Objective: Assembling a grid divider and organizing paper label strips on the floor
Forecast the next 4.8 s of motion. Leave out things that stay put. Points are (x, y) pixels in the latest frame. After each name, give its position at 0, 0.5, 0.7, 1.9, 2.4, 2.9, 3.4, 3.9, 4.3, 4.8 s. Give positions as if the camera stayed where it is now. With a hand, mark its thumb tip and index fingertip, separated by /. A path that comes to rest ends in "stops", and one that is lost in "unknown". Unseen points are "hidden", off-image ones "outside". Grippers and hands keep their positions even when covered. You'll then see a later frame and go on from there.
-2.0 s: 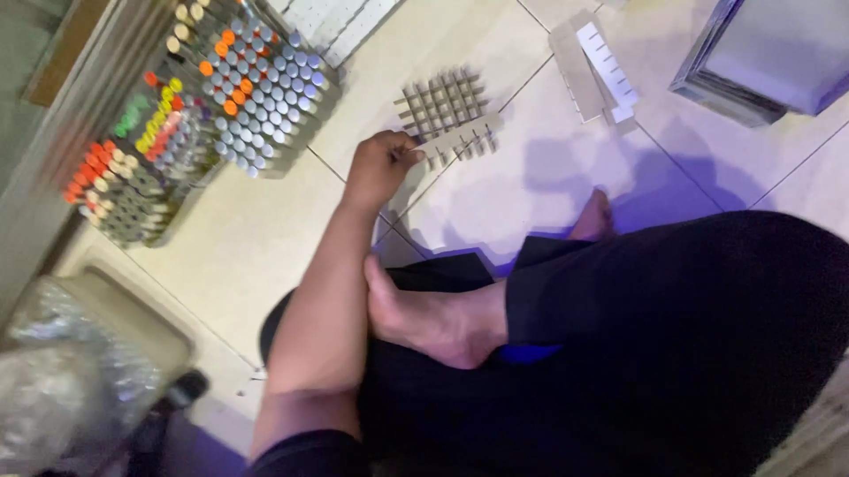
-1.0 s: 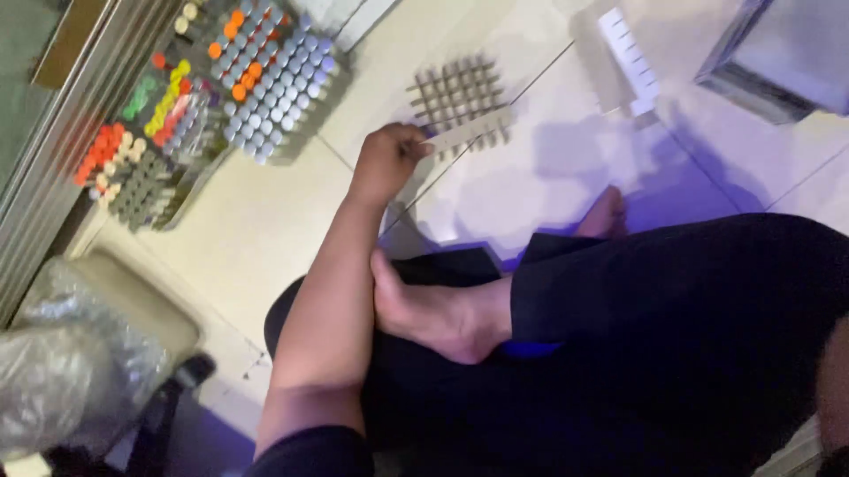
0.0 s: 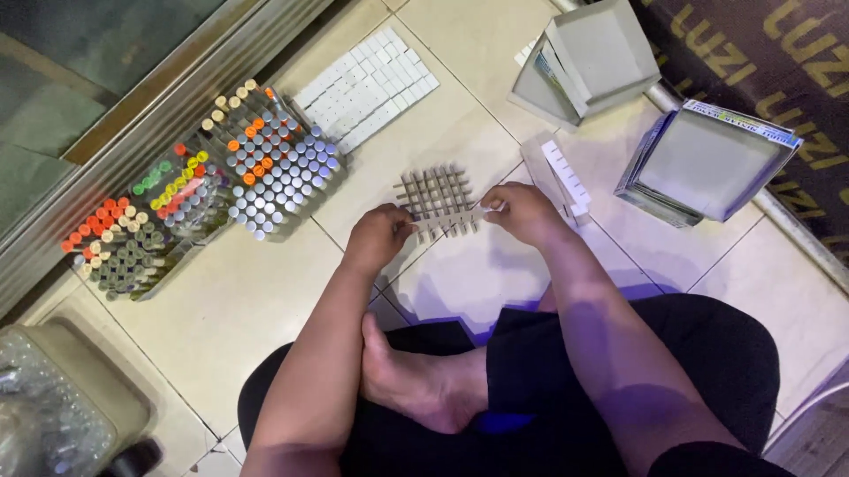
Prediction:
left hand: (410, 227)/(410, 224) (407, 227)/(404, 219) (408, 229)/(406, 224) (422, 239)/(409, 238) (420, 242)/(403, 239) (414, 224)/(401, 232) (413, 222)/(402, 232) (424, 240)/(407, 243) stops

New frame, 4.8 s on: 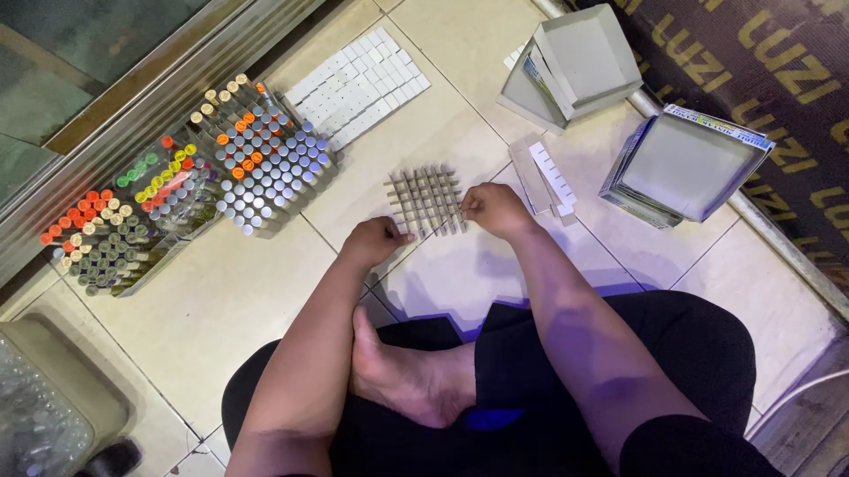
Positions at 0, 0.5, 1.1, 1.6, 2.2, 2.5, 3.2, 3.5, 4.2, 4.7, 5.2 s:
slotted cardboard strip: (552, 175) (552, 175) (552, 175) (552, 175) (545, 168) (542, 165) (448, 195) (428, 209) (430, 224) stops
left hand: (413, 238)/(397, 240) (409, 224)/(395, 235) (404, 221)/(392, 232) (406, 228)/(393, 236) (403, 226)/(393, 230) (402, 224)/(392, 228) (408, 215)/(393, 204) (411, 216)/(404, 205) (401, 239)/(394, 229) (408, 241)/(394, 237) (406, 240)/(393, 236)
right hand: (466, 216)/(466, 213) (468, 212)/(467, 210) (467, 213)/(467, 212) (497, 185)/(492, 186) (531, 197)/(548, 184) (540, 185)/(552, 177) (477, 200)/(478, 197) (459, 218)/(456, 214) (469, 218)/(470, 216) stops

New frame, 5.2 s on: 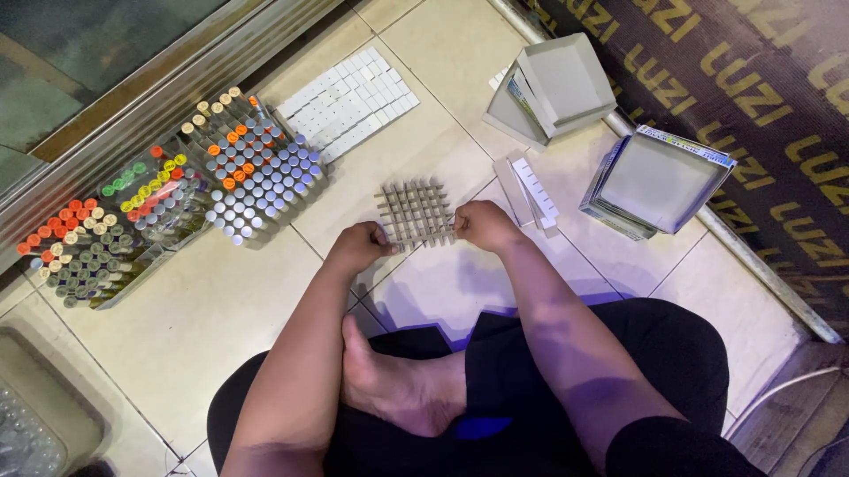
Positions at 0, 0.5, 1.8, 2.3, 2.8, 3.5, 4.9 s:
left hand: (396, 250)/(383, 247) (395, 250)/(385, 248) (398, 242)/(384, 246) (396, 239)/(383, 244) (398, 248)/(391, 259) (402, 239)/(395, 242) (411, 247)/(416, 223)
right hand: (458, 233)/(459, 231) (457, 236)/(457, 231) (454, 236)/(458, 233) (457, 227)/(461, 223) (444, 194)/(443, 177) (442, 201)/(440, 192) (421, 217)/(424, 205)

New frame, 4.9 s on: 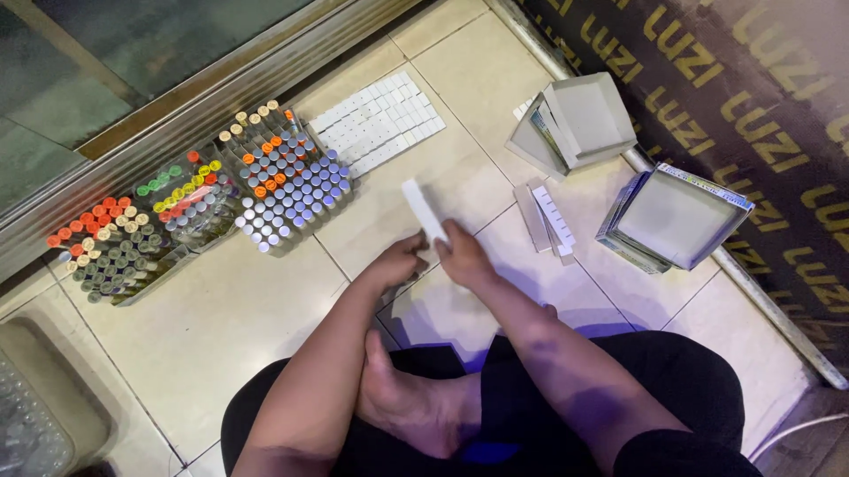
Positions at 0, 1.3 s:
cardboard grid divider: (427, 219) (402, 266)
left hand: (428, 268)/(433, 244) (362, 202)/(409, 227)
right hand: (440, 239)/(443, 227) (396, 268)/(395, 265)

